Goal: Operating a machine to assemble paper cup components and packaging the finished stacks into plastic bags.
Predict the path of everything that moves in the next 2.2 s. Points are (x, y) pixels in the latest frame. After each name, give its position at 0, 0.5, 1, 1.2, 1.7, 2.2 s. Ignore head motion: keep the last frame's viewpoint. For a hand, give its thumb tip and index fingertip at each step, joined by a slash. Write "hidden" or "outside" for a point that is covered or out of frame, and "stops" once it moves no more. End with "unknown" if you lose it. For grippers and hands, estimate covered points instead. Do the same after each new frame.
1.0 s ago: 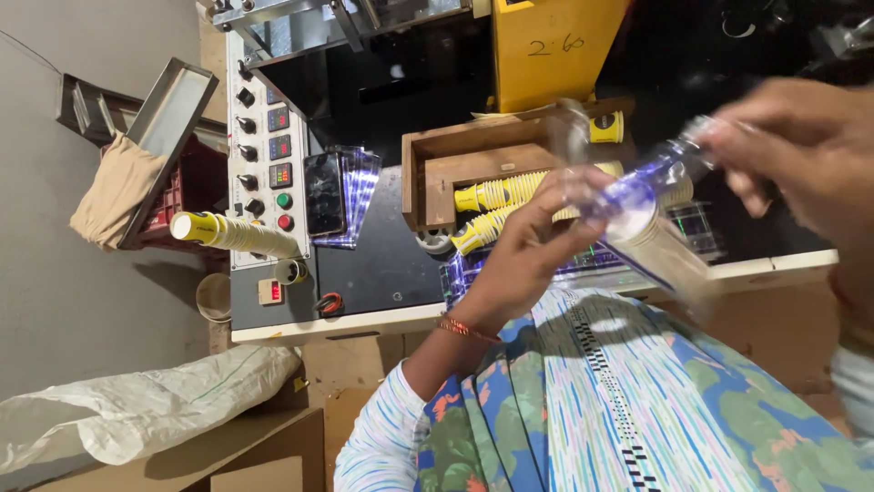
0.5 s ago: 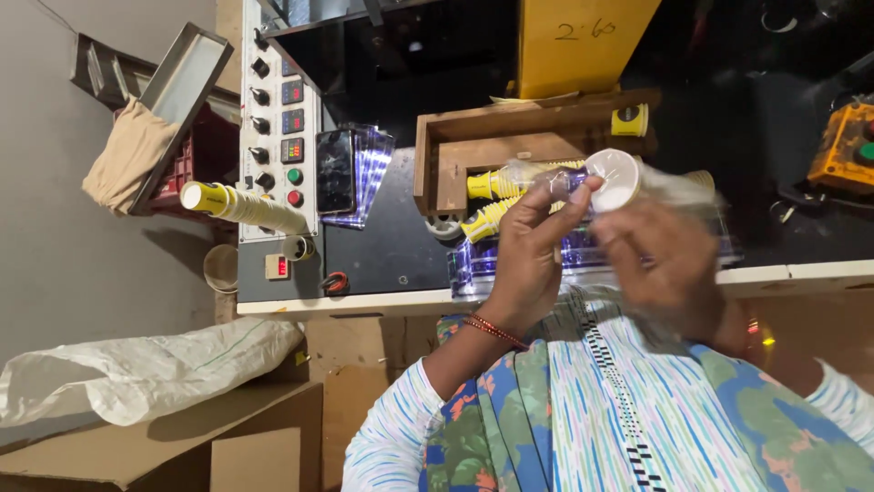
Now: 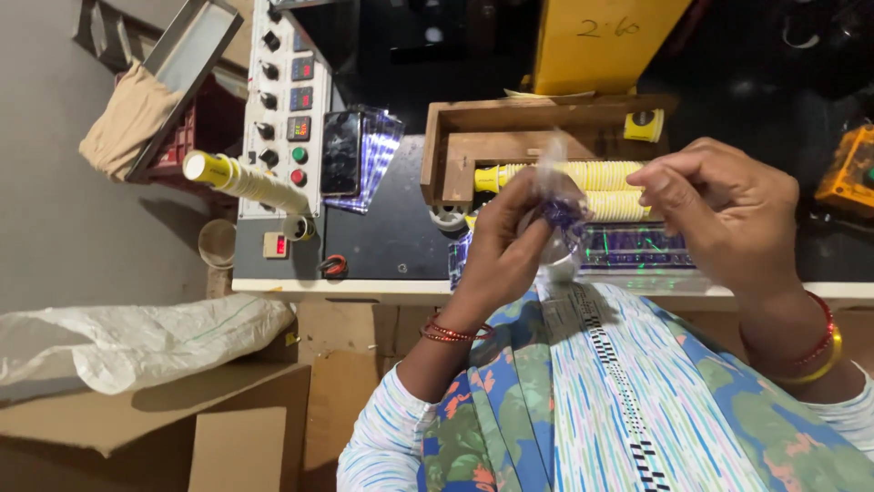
cup stack in clear plastic sleeve: (563, 239) (491, 366) outside outside outside hidden
single yellow paper cup: (643, 126) (643, 126) (643, 126) (588, 167) (378, 259) (378, 259)
long stack of yellow paper cups: (610, 208) (610, 208) (610, 208) (610, 208) (495, 325) (531, 361)
left hand: (555, 212)/(570, 196) (559, 286)/(552, 255) outside (314, 426)/(302, 407) (458, 332)/(443, 309) (471, 338)/(458, 306)
right hand: (650, 178)/(640, 178) (548, 167)/(556, 158) unknown

